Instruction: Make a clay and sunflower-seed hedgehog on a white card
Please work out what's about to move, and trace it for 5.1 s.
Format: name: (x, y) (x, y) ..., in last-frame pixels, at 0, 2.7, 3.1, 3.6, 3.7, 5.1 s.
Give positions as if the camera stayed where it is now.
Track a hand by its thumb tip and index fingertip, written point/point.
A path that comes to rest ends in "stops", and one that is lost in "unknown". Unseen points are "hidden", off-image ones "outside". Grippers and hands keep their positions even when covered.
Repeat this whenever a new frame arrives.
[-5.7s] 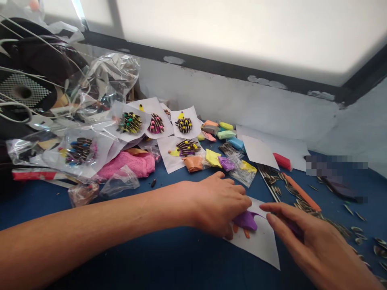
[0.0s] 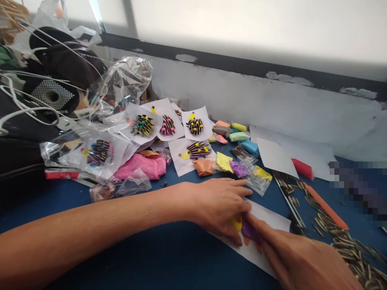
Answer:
left hand: (242, 245)/(243, 216) (239, 245)/(248, 221) (239, 244)/(244, 217) (237, 245)/(244, 219) (238, 245)/(246, 218) (238, 241)/(251, 226)
right hand: (271, 228)/(248, 217) (272, 253)/(247, 219) unknown

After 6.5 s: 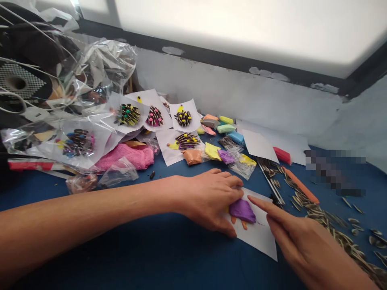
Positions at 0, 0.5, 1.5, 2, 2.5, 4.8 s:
left hand: (237, 237)/(238, 206) (236, 238)/(238, 206) (235, 237)/(239, 203) (236, 240)/(240, 202) (244, 229)/(255, 199) (236, 230)/(239, 209)
right hand: (270, 213)/(246, 197) (274, 217)/(247, 203) (278, 234)/(247, 207) (282, 233)/(248, 206) (281, 233)/(250, 205) unknown

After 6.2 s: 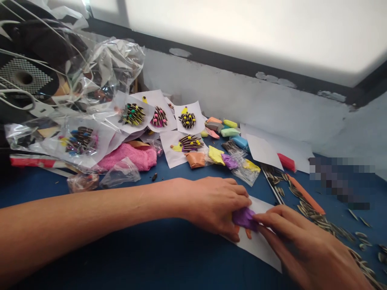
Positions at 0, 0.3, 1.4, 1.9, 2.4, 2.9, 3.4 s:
small scrap of purple clay: hidden hidden hidden (280, 222) (279, 227) (279, 232) (278, 234)
right hand: (260, 227)/(248, 216) (261, 229)/(243, 222) (273, 227)/(259, 224) (273, 225)/(267, 228) (294, 220)/(283, 241) (263, 232)/(259, 223) (262, 226)/(265, 236)

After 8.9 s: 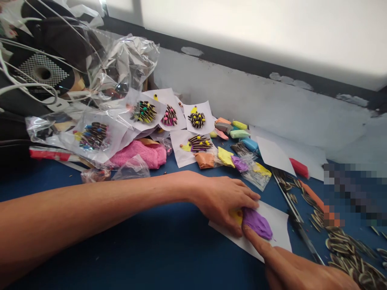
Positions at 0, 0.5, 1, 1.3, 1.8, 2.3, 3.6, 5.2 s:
white card with clay figure: (257, 229) (257, 228) (257, 230) (259, 233) (259, 234) (261, 235) stops
left hand: (242, 237)/(258, 210) (242, 237)/(258, 210) (241, 236)/(251, 209) (243, 240)/(249, 209) (242, 241)/(251, 210) (246, 243)/(256, 208) (249, 248)/(263, 208) (250, 247)/(258, 204)

